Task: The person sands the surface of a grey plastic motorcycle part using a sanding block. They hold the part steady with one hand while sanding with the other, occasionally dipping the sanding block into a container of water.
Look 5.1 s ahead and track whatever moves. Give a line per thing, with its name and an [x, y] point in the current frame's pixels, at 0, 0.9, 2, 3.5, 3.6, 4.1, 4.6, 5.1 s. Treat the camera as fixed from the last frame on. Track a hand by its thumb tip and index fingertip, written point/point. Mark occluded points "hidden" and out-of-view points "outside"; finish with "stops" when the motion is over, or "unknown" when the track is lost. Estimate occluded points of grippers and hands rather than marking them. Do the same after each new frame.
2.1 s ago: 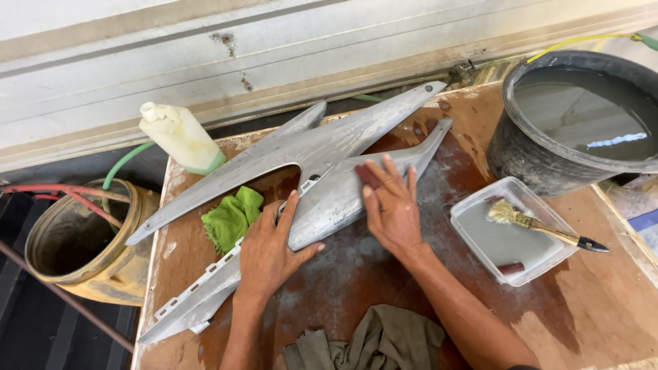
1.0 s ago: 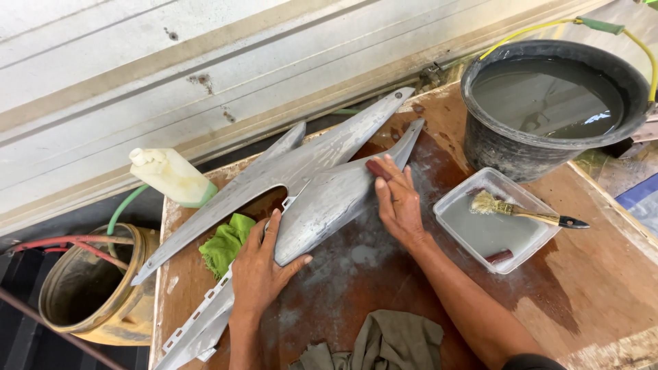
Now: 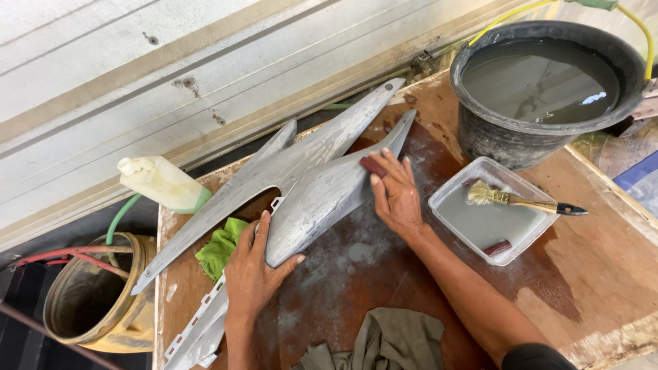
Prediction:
grey plastic motorcycle panel with slotted tabs: [291, 225] [290, 226] [283, 234] [283, 237] stops
dark red sanding block: [373, 166] [349, 202] [330, 219] [337, 206] [327, 222] [322, 229] [317, 232] [324, 223]
right hand: [374, 178]/[367, 177] [348, 211]/[339, 200] [330, 229]/[321, 216] [338, 218]/[333, 209] [327, 231]/[321, 224] [323, 238]/[315, 227] [317, 242]/[309, 231] [324, 230]/[315, 219]

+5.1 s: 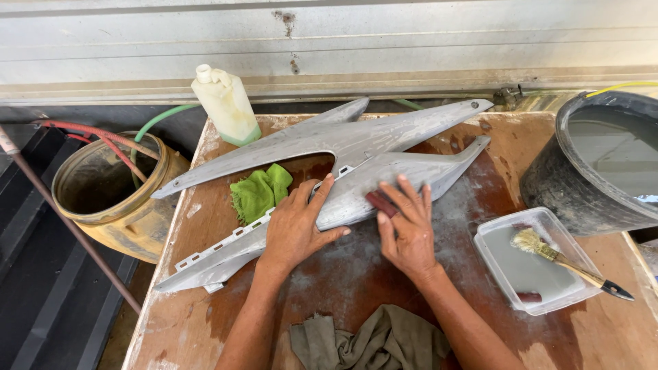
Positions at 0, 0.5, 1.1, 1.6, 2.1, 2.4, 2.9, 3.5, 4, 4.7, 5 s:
grey plastic motorcycle panel with slotted tabs: [333, 203] [334, 204] [334, 205] [335, 205] [334, 205] [335, 205] [334, 205] [334, 202] [344, 196] stops
dark red sanding block: [381, 203] [382, 203] [389, 196] [384, 197] [374, 203] [398, 185] [404, 180] [383, 193] [399, 185] [414, 179] [403, 189]
right hand: [380, 211]/[373, 197] [380, 211]/[373, 198] [385, 205]/[381, 193] [382, 206]/[376, 192] [370, 212]/[365, 200] [397, 195]/[392, 185] [401, 190]/[397, 181] [381, 201]/[376, 189] [396, 194]/[390, 181] [409, 191]/[407, 172] [399, 198]/[397, 179]

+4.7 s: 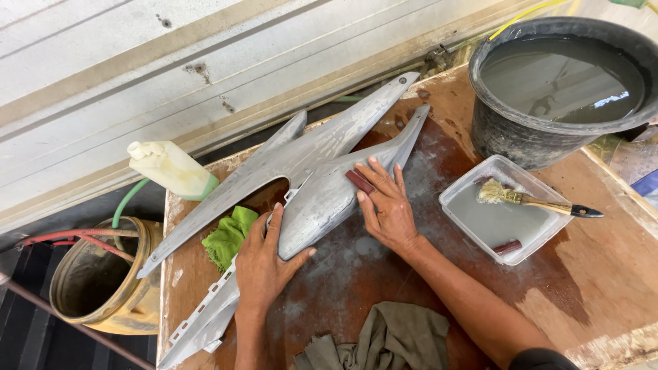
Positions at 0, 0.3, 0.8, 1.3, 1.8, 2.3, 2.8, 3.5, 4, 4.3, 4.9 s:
dark red sanding block: [360, 182] [353, 195] [350, 196] [367, 181] [357, 197] [346, 208] [364, 191] [388, 165] [400, 153] [401, 154] [392, 164]
left hand: [313, 252]/[277, 207] [313, 252]/[276, 206] [310, 258]/[278, 209] [307, 265]/[279, 212] [307, 262]/[277, 212] stops
right hand: [360, 194]/[351, 178] [353, 204]/[344, 188] [352, 208]/[343, 195] [367, 193]/[360, 180] [355, 209]/[350, 195] [343, 219]/[337, 208] [361, 199]/[353, 185] [387, 174]/[379, 170] [396, 164]/[392, 157] [397, 165]/[391, 155] [388, 175]/[382, 161]

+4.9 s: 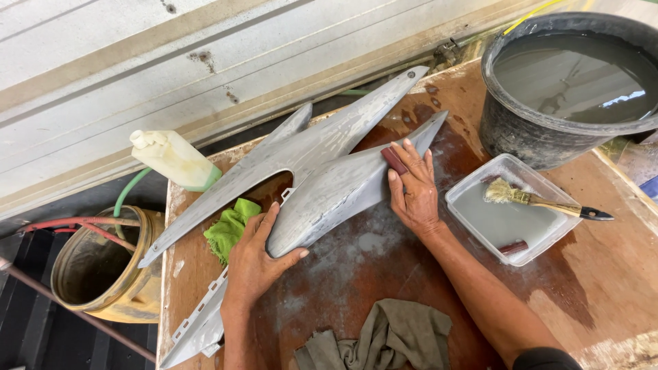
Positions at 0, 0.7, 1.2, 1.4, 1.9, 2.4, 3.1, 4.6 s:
grey plastic motorcycle panel with slotted tabs: [293, 221] [294, 221] [293, 221] [291, 224] [290, 230] [286, 236] [283, 239] [283, 241]
dark red sanding block: [395, 160] [376, 179] [365, 183] [341, 208] [328, 220] [325, 221] [326, 207] [314, 214]
right hand: [390, 172]/[385, 157] [371, 188]/[366, 172] [363, 193]/[356, 180] [339, 221]/[332, 207] [327, 230]/[320, 218] [325, 230]/[319, 222] [322, 218]/[325, 217] [314, 225]/[311, 220]

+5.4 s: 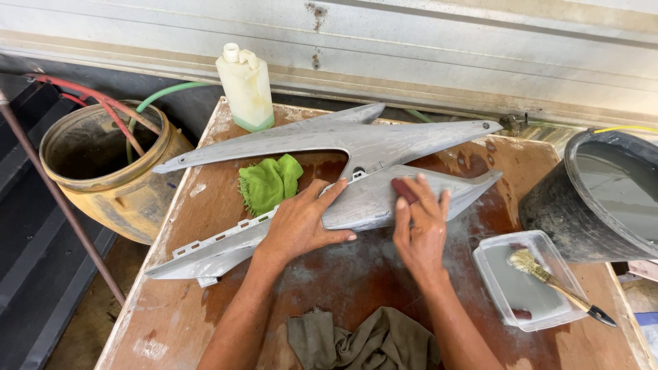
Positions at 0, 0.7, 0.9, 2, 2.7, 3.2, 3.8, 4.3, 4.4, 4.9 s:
grey plastic motorcycle panel with slotted tabs: [337, 209] [337, 205] [337, 206] [337, 204] [340, 204] [339, 204] [339, 203] [361, 201] [364, 200] [377, 199]
dark red sanding block: [405, 191] [383, 209] [385, 207] [376, 214] [405, 205] [376, 220] [408, 204] [424, 187] [425, 187] [430, 185]
left hand: [349, 240]/[344, 181] [348, 238]/[342, 178] [349, 238]/[343, 177] [348, 238]/[341, 178] [351, 238]/[343, 179] [351, 237]/[343, 179] [349, 238]/[343, 178] [378, 235]/[374, 188] [387, 231]/[389, 191] [374, 223]/[384, 203]
right hand: [403, 197]/[393, 194] [379, 215]/[375, 210] [380, 213]/[376, 207] [372, 222]/[368, 210] [399, 213]/[395, 199] [370, 226]/[367, 213] [401, 210]/[393, 196] [421, 195]/[417, 179] [421, 194]/[418, 179] [425, 192]/[421, 185]

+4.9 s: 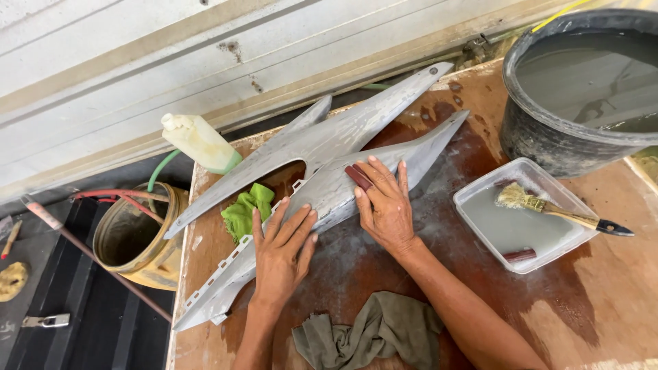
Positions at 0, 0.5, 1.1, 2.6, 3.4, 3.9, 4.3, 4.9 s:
grey plastic motorcycle panel with slotted tabs: [311, 211] [314, 206] [313, 206] [350, 240] [358, 248] [356, 246] stops
dark red sanding block: [359, 178] [366, 175] [366, 175] [446, 186] [451, 201] [477, 197] [485, 213] hidden
left hand: [317, 234]/[317, 213] [340, 221]/[335, 194] [337, 222]/[329, 191] [353, 261]/[342, 213] [356, 269]/[348, 245] [356, 268]/[346, 248] [450, 289]/[451, 268] [507, 227]/[503, 228]
right hand: [354, 187]/[353, 181] [363, 185]/[359, 176] [363, 184]/[361, 176] [439, 194]/[443, 211] [444, 206]/[446, 220] [471, 203]/[482, 225] [486, 219]/[492, 224] [524, 237]/[532, 237]

